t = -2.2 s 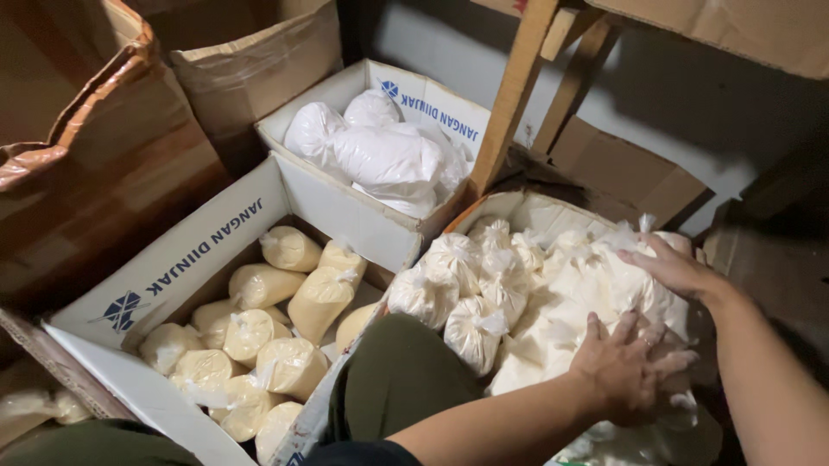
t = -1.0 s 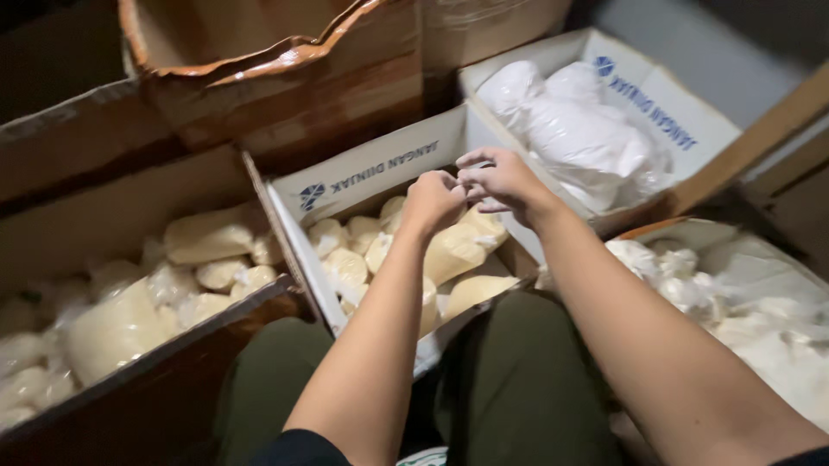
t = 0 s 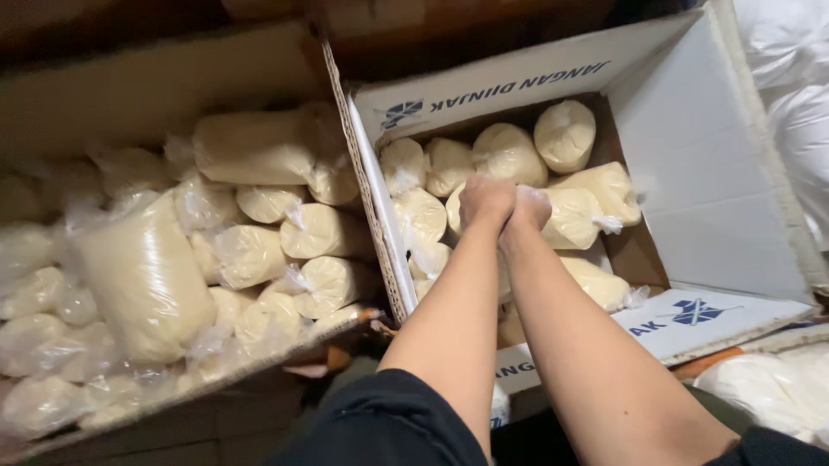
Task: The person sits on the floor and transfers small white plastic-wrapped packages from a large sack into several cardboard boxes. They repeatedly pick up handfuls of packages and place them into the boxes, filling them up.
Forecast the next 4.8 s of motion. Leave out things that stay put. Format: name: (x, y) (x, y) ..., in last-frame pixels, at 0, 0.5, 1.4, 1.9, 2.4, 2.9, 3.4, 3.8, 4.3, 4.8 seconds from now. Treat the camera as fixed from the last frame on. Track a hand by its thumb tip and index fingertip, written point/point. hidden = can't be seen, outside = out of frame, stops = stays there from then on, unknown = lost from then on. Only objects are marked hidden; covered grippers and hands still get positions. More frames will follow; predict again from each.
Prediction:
left hand: (503, 188)/(490, 187) (545, 158)/(535, 163) outside unknown
right hand: (513, 188)/(514, 188) (552, 170)/(546, 175) outside outside outside outside outside outside outside outside

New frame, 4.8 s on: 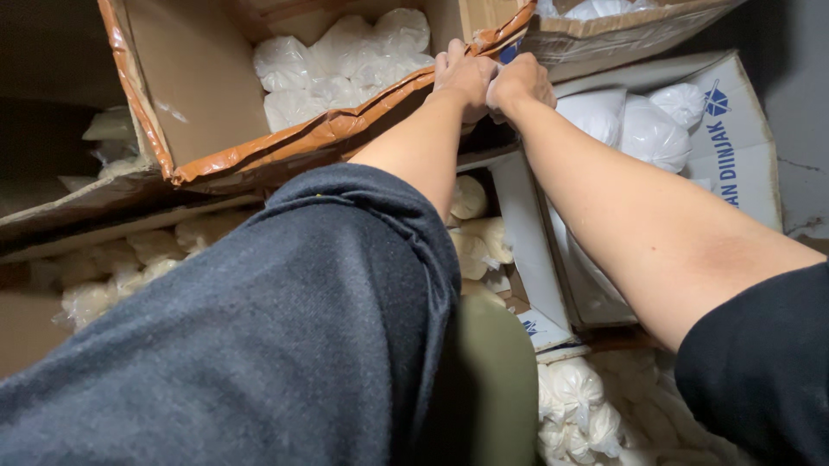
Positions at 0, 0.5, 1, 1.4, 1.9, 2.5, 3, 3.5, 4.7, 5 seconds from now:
large plastic bag of white powder: (591, 261) (591, 261) (591, 261) (591, 261) (591, 261) (591, 261) (591, 261) (591, 261) (624, 237) (632, 237)
left hand: (488, 99)/(501, 85) (489, 95)/(494, 87) (494, 112)/(500, 92) (495, 108)/(497, 78) (496, 112)/(500, 90) (497, 102)/(499, 83) (498, 82)/(502, 76) (508, 78)/(500, 70) (518, 83)/(506, 75) (510, 117)/(515, 115)
right hand: (496, 77)/(512, 75) (494, 91)/(509, 82) (500, 102)/(511, 85) (501, 103)/(508, 96) (501, 101)/(513, 86) (505, 94)/(516, 82) (503, 80)/(510, 79) (576, 149)/(608, 130) (598, 224)/(625, 193) (621, 286)/(670, 257)

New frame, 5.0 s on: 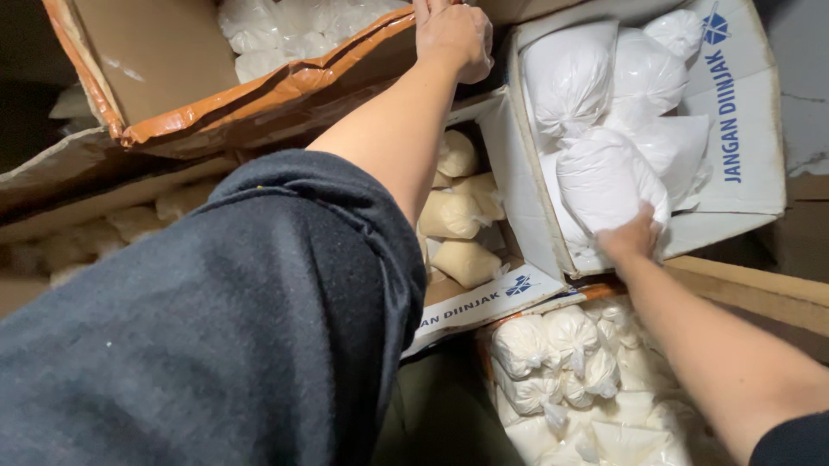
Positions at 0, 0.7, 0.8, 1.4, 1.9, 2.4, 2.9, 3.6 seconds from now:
large plastic bag of white powder: (610, 185) (629, 186) stops
left hand: (477, 64)/(482, 61) (437, 182)/(448, 167) (414, 217)/(428, 204) (340, 369)/(363, 330) (468, 450)/(485, 419) outside/(579, 453) outside/(610, 428) (576, 351)/(574, 328)
right hand: (597, 234)/(645, 201) (521, 287)/(530, 268) (499, 295)/(509, 277) (427, 385)/(441, 365) outside outside outside/(724, 460) (585, 351)/(583, 341)

